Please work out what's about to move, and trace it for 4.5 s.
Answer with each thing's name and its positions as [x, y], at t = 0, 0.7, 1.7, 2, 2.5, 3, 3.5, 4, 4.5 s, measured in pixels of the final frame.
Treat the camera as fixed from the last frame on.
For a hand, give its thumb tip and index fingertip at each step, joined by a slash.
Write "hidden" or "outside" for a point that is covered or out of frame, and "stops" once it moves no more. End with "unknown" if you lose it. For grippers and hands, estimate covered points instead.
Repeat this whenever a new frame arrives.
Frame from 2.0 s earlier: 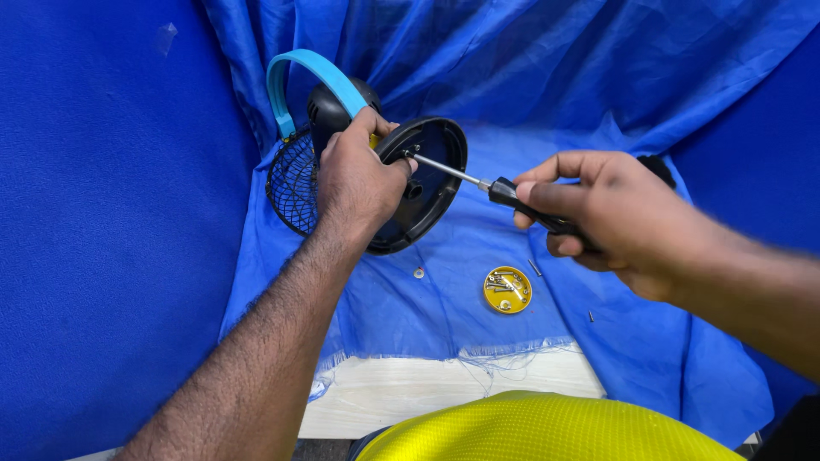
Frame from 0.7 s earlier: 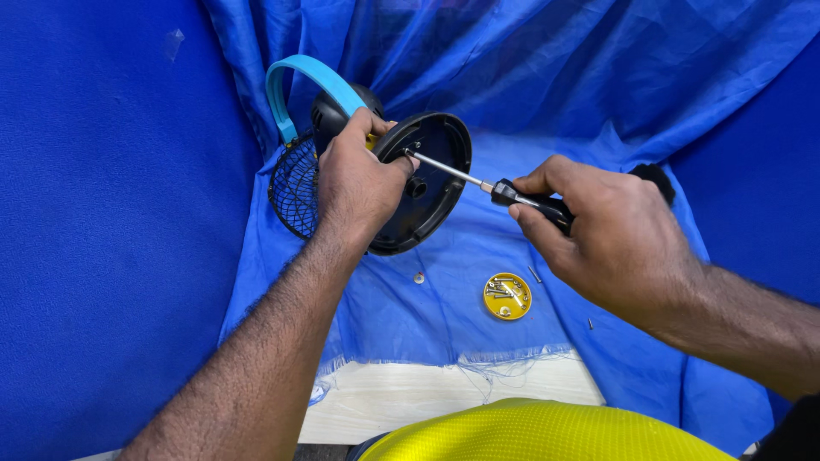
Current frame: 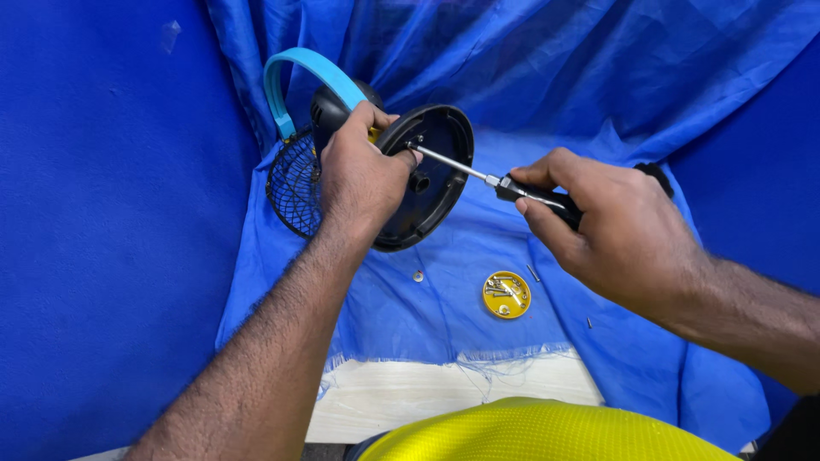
right hand: [533, 209]/[538, 192] [531, 211]/[543, 195] [540, 181]/[532, 200] [535, 201]/[547, 185] [536, 192]/[530, 210] [530, 203]/[525, 211] [532, 204]/[540, 185] [538, 196]/[542, 184] [530, 184]/[521, 192]

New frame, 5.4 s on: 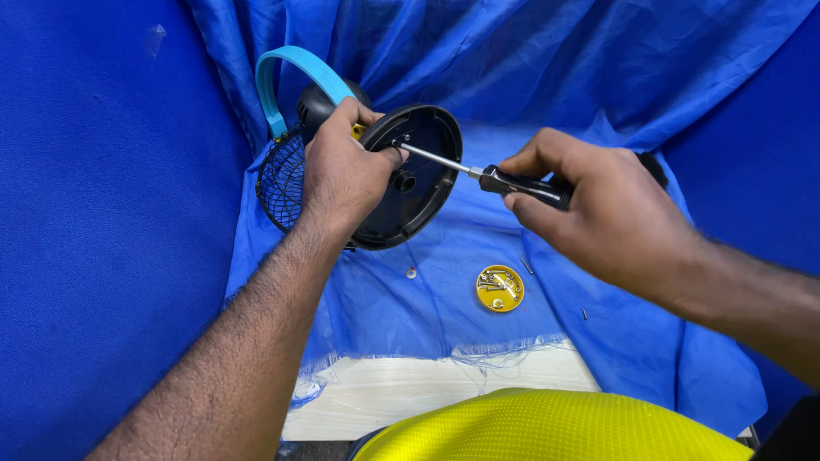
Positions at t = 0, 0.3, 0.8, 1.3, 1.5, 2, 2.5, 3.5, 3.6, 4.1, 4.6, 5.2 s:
right hand: [519, 203]/[516, 178] [499, 175]/[498, 189] [503, 194]/[515, 176] [512, 183]/[525, 175] [506, 177]/[516, 174] [511, 190]/[524, 174] [526, 176]/[524, 195] [509, 204]/[510, 175] [495, 205]/[500, 177] [528, 195]/[523, 183] [527, 172]/[521, 184] [515, 172]/[505, 184]

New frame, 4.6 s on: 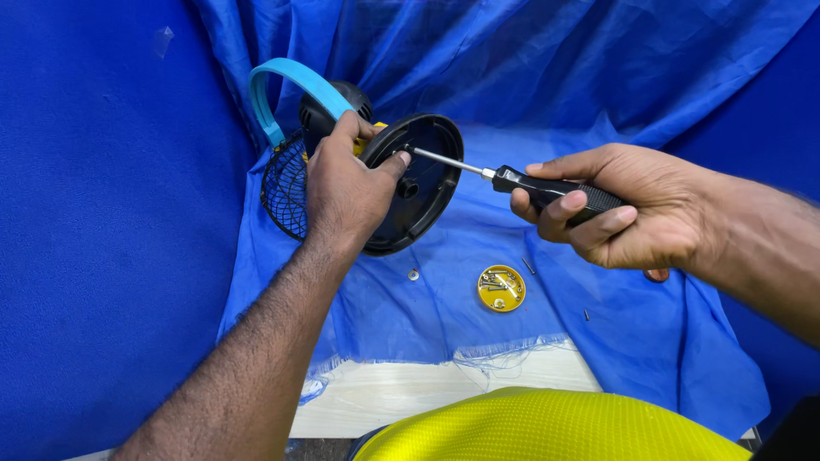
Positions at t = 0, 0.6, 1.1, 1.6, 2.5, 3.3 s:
small black fan with turquoise frame and yellow blades: [334, 151] [336, 152] [336, 151] [352, 159] [360, 182] [372, 185]
black-handled screwdriver: [510, 181] [495, 187] [506, 181] [582, 233] [601, 250] hidden
left hand: [403, 159]/[378, 143] [399, 158]/[373, 144] [406, 156]/[381, 142] [459, 169]/[438, 132] [339, 203]/[326, 214] [342, 207]/[326, 230]
right hand: [533, 175]/[527, 186] [522, 175]/[511, 186] [528, 207]/[531, 177] [589, 251]/[585, 238] [573, 231]/[597, 205] [480, 185]/[474, 191]

